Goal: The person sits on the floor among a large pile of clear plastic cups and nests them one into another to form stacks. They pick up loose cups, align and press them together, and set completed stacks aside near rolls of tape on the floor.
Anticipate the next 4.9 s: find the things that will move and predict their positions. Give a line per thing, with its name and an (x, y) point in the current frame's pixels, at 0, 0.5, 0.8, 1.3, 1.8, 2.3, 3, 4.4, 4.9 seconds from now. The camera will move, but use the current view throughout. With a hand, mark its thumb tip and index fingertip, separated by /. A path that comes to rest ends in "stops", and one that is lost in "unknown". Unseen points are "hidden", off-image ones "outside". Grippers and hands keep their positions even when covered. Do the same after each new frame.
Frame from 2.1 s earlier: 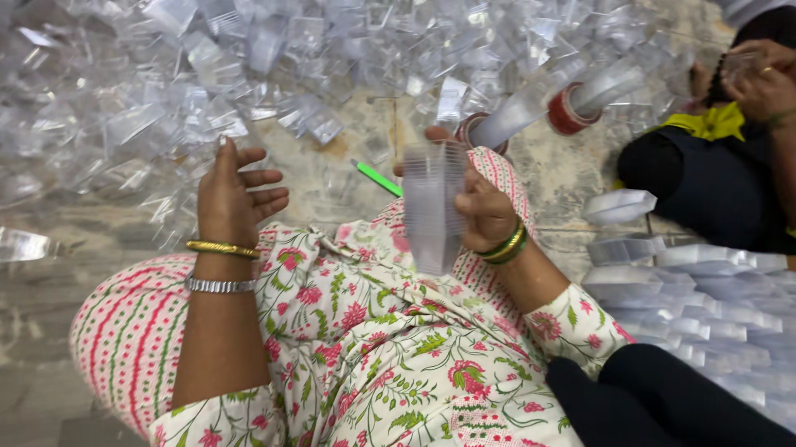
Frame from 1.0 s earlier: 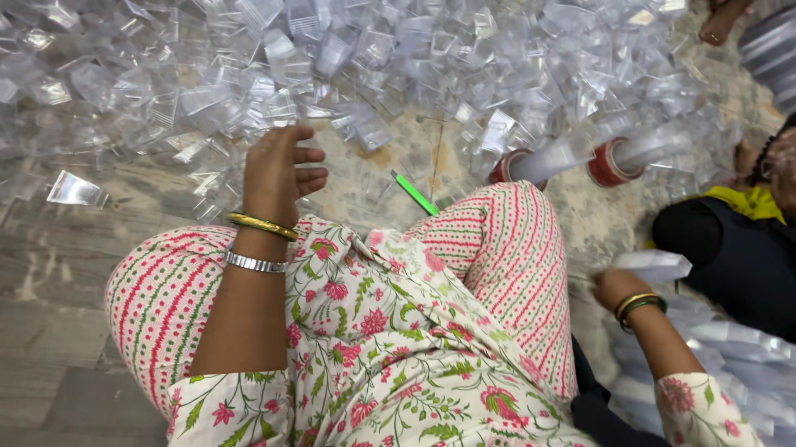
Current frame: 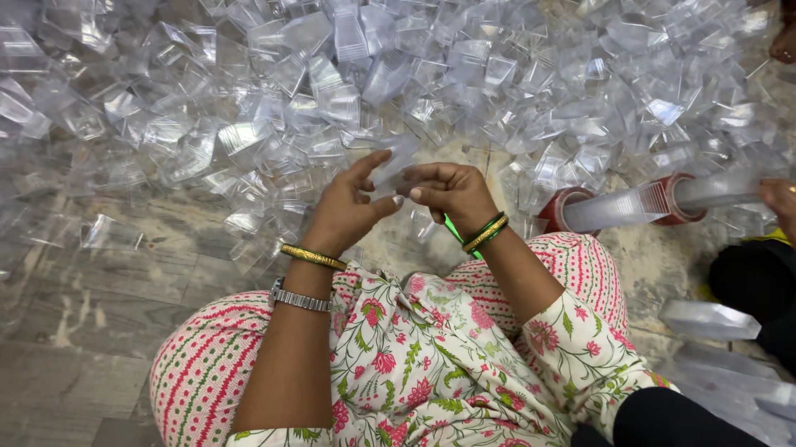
short stack of clear plastic cups: (392, 165) (387, 166) (338, 171) (345, 172) (364, 193) (416, 208) (416, 204) (368, 180) (328, 161)
left hand: (396, 203)/(384, 153) (392, 184)/(381, 151) (352, 144)/(323, 147) (363, 147)/(349, 160) (339, 138)/(367, 168) (417, 217)/(410, 179) (415, 215)/(418, 181) (377, 166)/(365, 158) (306, 132)/(313, 131)
right hand: (416, 193)/(408, 176) (434, 167)/(434, 158) (395, 145)/(411, 120) (441, 173)/(444, 167) (416, 207)/(422, 193) (450, 200)/(442, 194) (449, 198)/(436, 191) (432, 148)/(431, 161) (368, 174)/(358, 132)

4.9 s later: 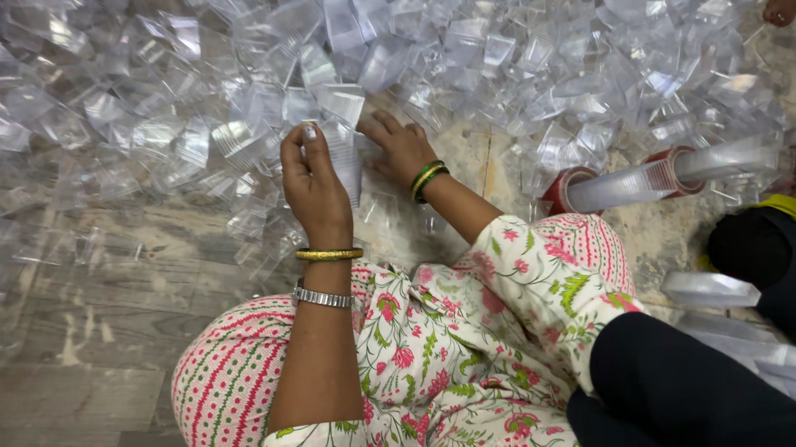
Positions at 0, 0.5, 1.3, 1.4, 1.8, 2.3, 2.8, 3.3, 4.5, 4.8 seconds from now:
short stack of clear plastic cups: (340, 161) (350, 171) (362, 184) (366, 183) (379, 187) (396, 191) (404, 200) (411, 207) (431, 181) (436, 177)
left hand: (311, 130)/(316, 127) (324, 130)/(333, 139) (336, 134)/(349, 151) (337, 134)/(350, 150) (329, 130)/(377, 153) (407, 160)/(379, 131) (355, 138)/(374, 140) (363, 141)/(377, 155) (406, 173)/(416, 190) (403, 172)/(411, 190)
right hand: (371, 166)/(358, 123) (458, 169)/(467, 168) (451, 141)/(454, 137) (437, 139)/(436, 133) (436, 182)/(430, 163) (427, 149)/(416, 149) (436, 172)/(426, 164) (422, 237)/(409, 171) (457, 197)/(441, 147) (462, 191)/(446, 144)

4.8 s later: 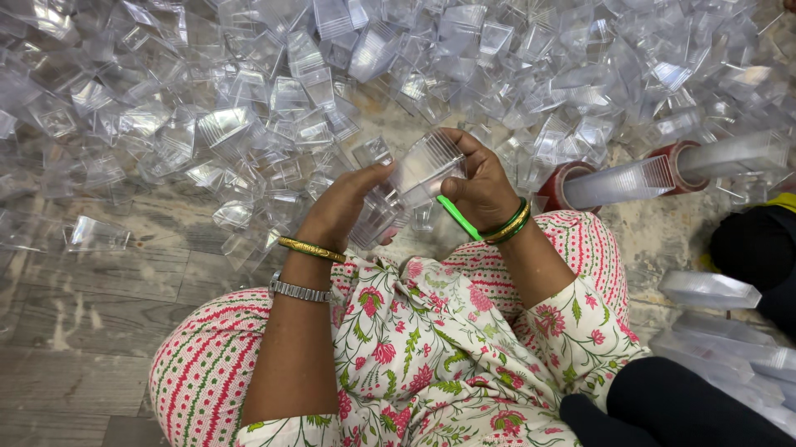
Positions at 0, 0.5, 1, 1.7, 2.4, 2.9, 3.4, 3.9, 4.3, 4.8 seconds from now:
short stack of clear plastic cups: (422, 170) (431, 171) (439, 171) (679, 170) (555, 139) (424, 199) (415, 198) (408, 206) (412, 204) (407, 214)
few nested clear plastic cups: (373, 221) (374, 218) (376, 220) (353, 219) (367, 219) (377, 235) (377, 232) hidden hidden hidden
left hand: (387, 164)/(398, 183) (390, 168)/(398, 180) (398, 182)/(399, 190) (371, 169)/(377, 183) (384, 157)/(392, 195) (409, 172)/(417, 210) (392, 165)/(403, 181) (410, 169)/(416, 212) (412, 169)/(415, 215) (411, 179)/(422, 185)
right hand: (446, 185)/(433, 137) (441, 204)/(438, 137) (448, 204)/(443, 137) (663, 160)/(714, 147) (540, 167)/(591, 121) (438, 236)/(450, 139) (447, 211)/(437, 169) (466, 201)/(462, 179) (474, 199)/(476, 181) (476, 219)/(474, 207)

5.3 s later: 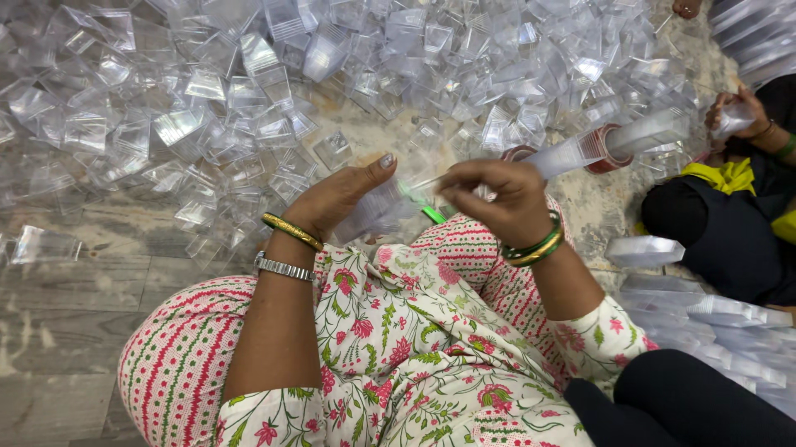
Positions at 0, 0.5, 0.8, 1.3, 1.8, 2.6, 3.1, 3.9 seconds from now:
short stack of clear plastic cups: (371, 209) (369, 216) (362, 207) (359, 203) (365, 200) (356, 193) (242, 128) (284, 143)
clear plastic cup: (420, 178) (429, 170) (635, 134) (612, 141) hidden hidden hidden hidden
left hand: (386, 161)/(394, 174) (384, 173)/(388, 191) (374, 161)/(379, 185) (375, 164)/(384, 161) (362, 141)/(382, 151) (363, 170)/(349, 165) (209, 101)/(198, 86) (253, 107)/(252, 105)
right hand: (449, 194)/(444, 182) (455, 191)/(456, 184) (631, 145)/(639, 140) (624, 147)/(630, 133) (414, 164)/(399, 153) (411, 175)/(404, 165) (288, 176)/(279, 148) (405, 144)/(405, 134)

